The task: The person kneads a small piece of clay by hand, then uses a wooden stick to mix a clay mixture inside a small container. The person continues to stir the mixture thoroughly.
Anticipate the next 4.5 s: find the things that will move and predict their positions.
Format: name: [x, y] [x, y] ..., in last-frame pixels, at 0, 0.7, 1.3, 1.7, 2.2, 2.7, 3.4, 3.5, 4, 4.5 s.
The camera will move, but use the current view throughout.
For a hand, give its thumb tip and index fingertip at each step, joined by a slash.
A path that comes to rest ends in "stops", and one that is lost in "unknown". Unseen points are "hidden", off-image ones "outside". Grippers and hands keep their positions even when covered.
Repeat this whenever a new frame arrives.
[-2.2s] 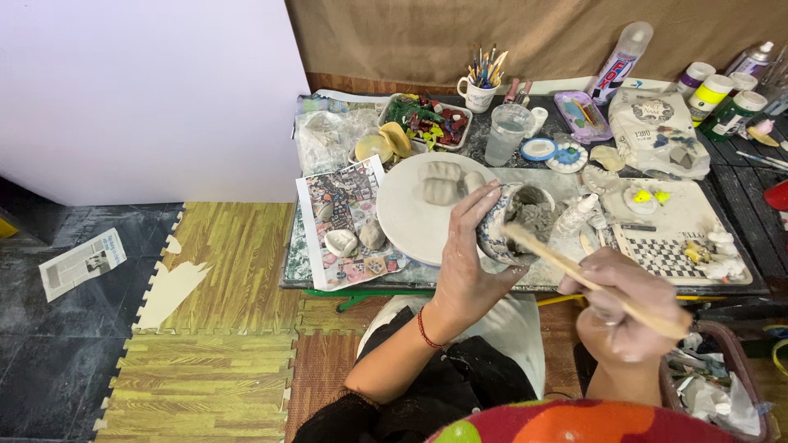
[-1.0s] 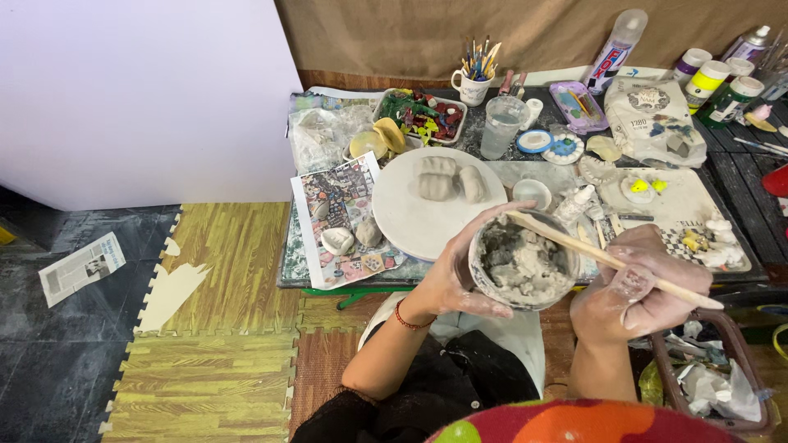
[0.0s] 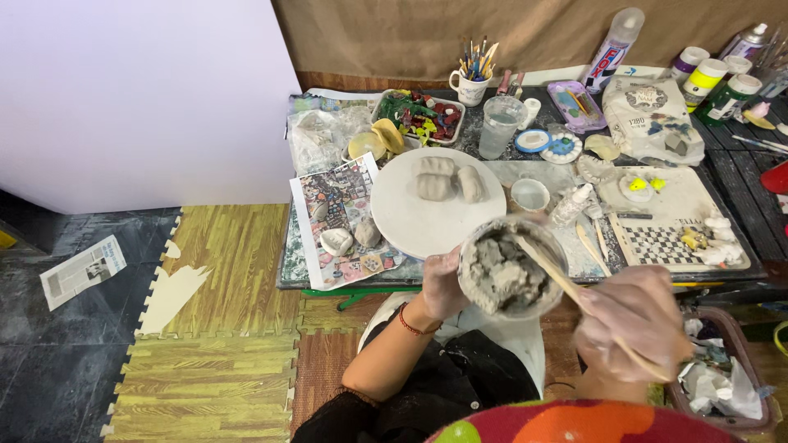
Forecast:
small patterned container of grey clay: [512, 268] [490, 254] [507, 272] [502, 267] [510, 271] [505, 256] [503, 262] [503, 266] [518, 283] [514, 273]
wooden mixing stick: [584, 302] [562, 308] [577, 279] [562, 315] [569, 316] [564, 309] [578, 317] [578, 316] [594, 334] [574, 338]
left hand: [454, 255]/[516, 226] [441, 227]/[493, 214] [476, 228]/[530, 244] [470, 221]/[521, 234] [475, 226]/[534, 243] [469, 217]/[517, 221] [462, 226]/[515, 223] [465, 229]/[518, 227] [475, 245]/[535, 245] [470, 242]/[522, 234]
right hand: [591, 325]/[594, 296] [545, 329]/[559, 307] [583, 291]/[584, 263] [579, 338]/[571, 308] [581, 333]/[571, 306] [566, 322]/[572, 299] [593, 342]/[585, 306] [579, 340]/[575, 298] [616, 354]/[607, 313] [597, 368]/[575, 330]

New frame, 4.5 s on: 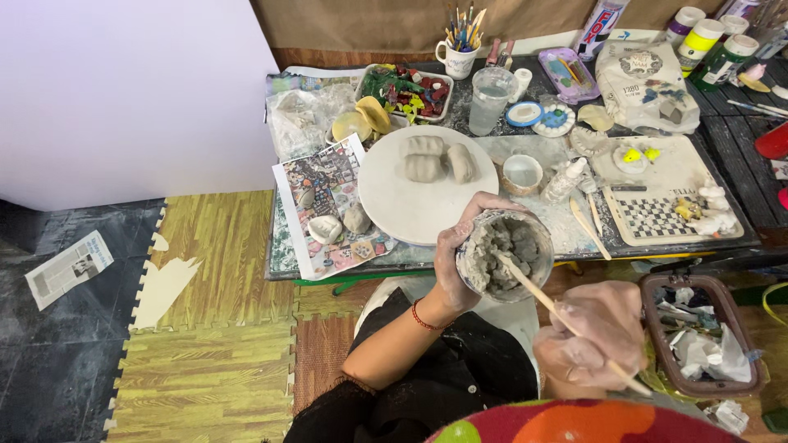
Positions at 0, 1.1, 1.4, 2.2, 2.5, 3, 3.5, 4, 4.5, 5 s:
small patterned container of grey clay: [505, 255] [497, 258] [498, 254] [499, 257] [510, 266] [509, 258] [509, 257] [507, 242] [507, 243] [486, 228]
wooden mixing stick: [568, 320] [575, 311] [559, 313] [645, 323] [585, 316] [553, 296] [579, 311] [541, 273] [544, 276] [577, 291]
left hand: [458, 225]/[513, 213] [454, 227]/[510, 218] [458, 225]/[508, 214] [457, 219]/[517, 222] [474, 225]/[531, 231] [487, 224]/[528, 223] [475, 214]/[532, 226] [480, 203]/[520, 215] [483, 207]/[525, 216] [451, 189]/[510, 190]
right hand: [592, 350]/[569, 311] [597, 324]/[581, 297] [556, 325]/[551, 292] [656, 332]/[645, 307] [571, 310]/[575, 319] [540, 275]/[552, 283] [582, 333]/[581, 312] [531, 252]/[539, 259] [528, 245]/[540, 254] [573, 301]/[583, 283]

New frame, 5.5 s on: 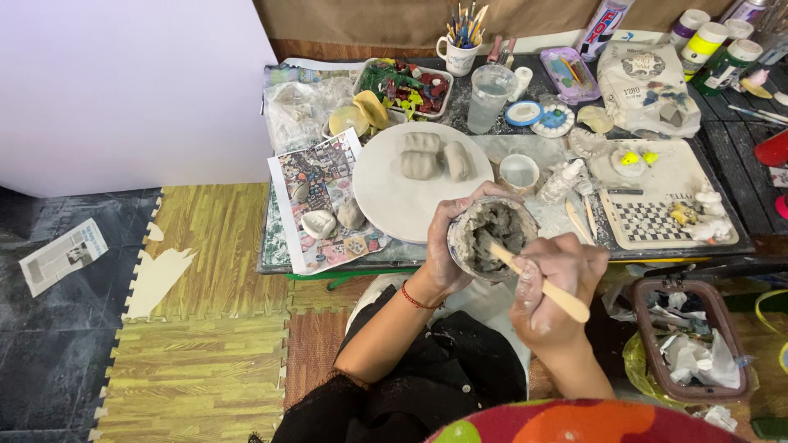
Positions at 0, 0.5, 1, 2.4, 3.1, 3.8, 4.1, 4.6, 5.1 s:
small patterned container of grey clay: [492, 237] [501, 242] [497, 247] [496, 243] [484, 247] [490, 252] [487, 244] [494, 255] [490, 249]
wooden mixing stick: [537, 281] [562, 264] [580, 285] [541, 274] [541, 298] [530, 306] [545, 294] [560, 307] [562, 281]
left hand: [459, 199]/[512, 202] [470, 203]/[523, 209] [465, 203]/[523, 216] [466, 201]/[517, 216] [452, 205]/[504, 215] [457, 218]/[511, 215] [450, 210]/[506, 211] [452, 223]/[512, 220] [452, 213]/[509, 212]
right hand: [527, 265]/[530, 263] [544, 257]/[550, 258] [586, 299]/[588, 280] [529, 269]/[538, 259] [523, 299]/[538, 282] [512, 309]/[520, 284] [536, 296]/[536, 277] [560, 300]/[568, 283] [560, 290]/[548, 273]

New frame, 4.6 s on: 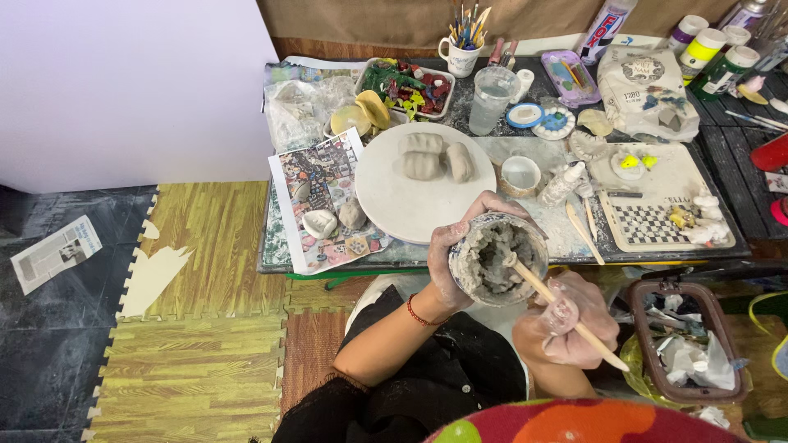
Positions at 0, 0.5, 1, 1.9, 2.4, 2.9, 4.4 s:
small patterned container of grey clay: [499, 258] [494, 252] [497, 258] [503, 255] [504, 260] [509, 258] [514, 270]
wooden mixing stick: [564, 311] [567, 284] [566, 304] [540, 323] [589, 273] [537, 313] [569, 320]
left hand: [456, 226]/[517, 223] [455, 215]/[513, 215] [452, 215]/[520, 225] [464, 220]/[525, 218] [473, 212]/[529, 230] [473, 218]/[531, 225] [486, 217]/[539, 246]
right hand: [564, 305]/[572, 287] [564, 294]/[552, 276] [577, 316]/[577, 293] [524, 305]/[525, 291] [592, 267]/[587, 267] [527, 306]/[526, 296] [575, 325]/[579, 332]

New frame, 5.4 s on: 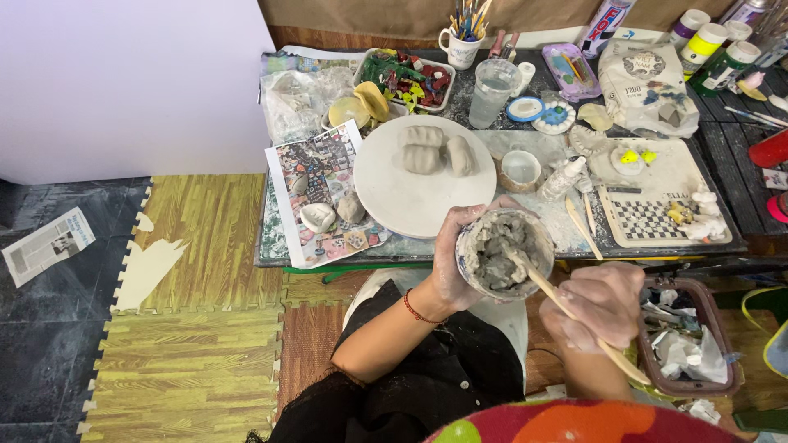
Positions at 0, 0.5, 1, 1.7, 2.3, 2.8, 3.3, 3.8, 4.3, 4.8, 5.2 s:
wooden mixing stick: [573, 311] [550, 284] [581, 277] [583, 306] [552, 299] [529, 250] [536, 271] [514, 267] [536, 270] [562, 266] [530, 276]
left hand: [473, 205]/[524, 222] [474, 201]/[502, 223] [464, 204]/[516, 212] [457, 224]/[513, 212] [474, 221]/[520, 215] [459, 213]/[510, 206] [467, 213]/[520, 215] [479, 215]/[522, 217] [475, 220]/[529, 227] [470, 214]/[520, 226] [473, 212]/[528, 227]
right hand: [572, 312]/[560, 291] [541, 278]/[531, 259] [586, 300]/[571, 262] [590, 307]/[579, 283] [540, 279]/[535, 265] [651, 285]/[608, 305] [710, 353]/[637, 349] [587, 326]/[553, 324] [720, 310]/[631, 326] [736, 348]/[651, 350] [600, 378]/[590, 371]

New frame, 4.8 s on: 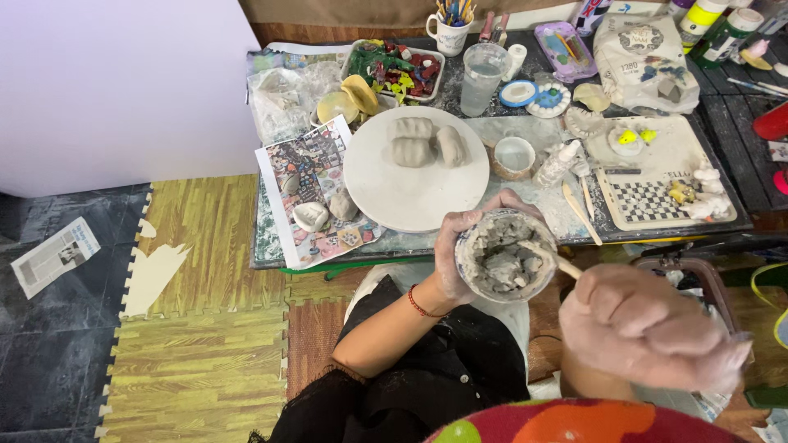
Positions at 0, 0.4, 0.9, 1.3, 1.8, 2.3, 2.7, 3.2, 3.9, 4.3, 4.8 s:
wooden mixing stick: [564, 265] [530, 275] [536, 285] [527, 277] [518, 254] [543, 267] [534, 267] [550, 280] [539, 275] [528, 277] [519, 265]
left hand: [469, 211]/[521, 223] [472, 210]/[529, 225] [474, 210]/[530, 228] [480, 209]/[527, 225] [485, 207]/[530, 218] [474, 200]/[524, 213] [489, 218]/[538, 227] [484, 222]/[539, 230] [475, 215]/[534, 229] [480, 215]/[534, 229] [482, 209]/[525, 219]
right hand: [743, 351]/[654, 351] [599, 381]/[590, 372] [604, 394]/[588, 380] [578, 371]/[580, 368] [606, 325]/[567, 331] [705, 359]/[622, 356] [673, 326]/[612, 333] [732, 344]/[650, 347] [648, 387]/[596, 375] [671, 374]/[605, 365] [632, 335]/[589, 328]

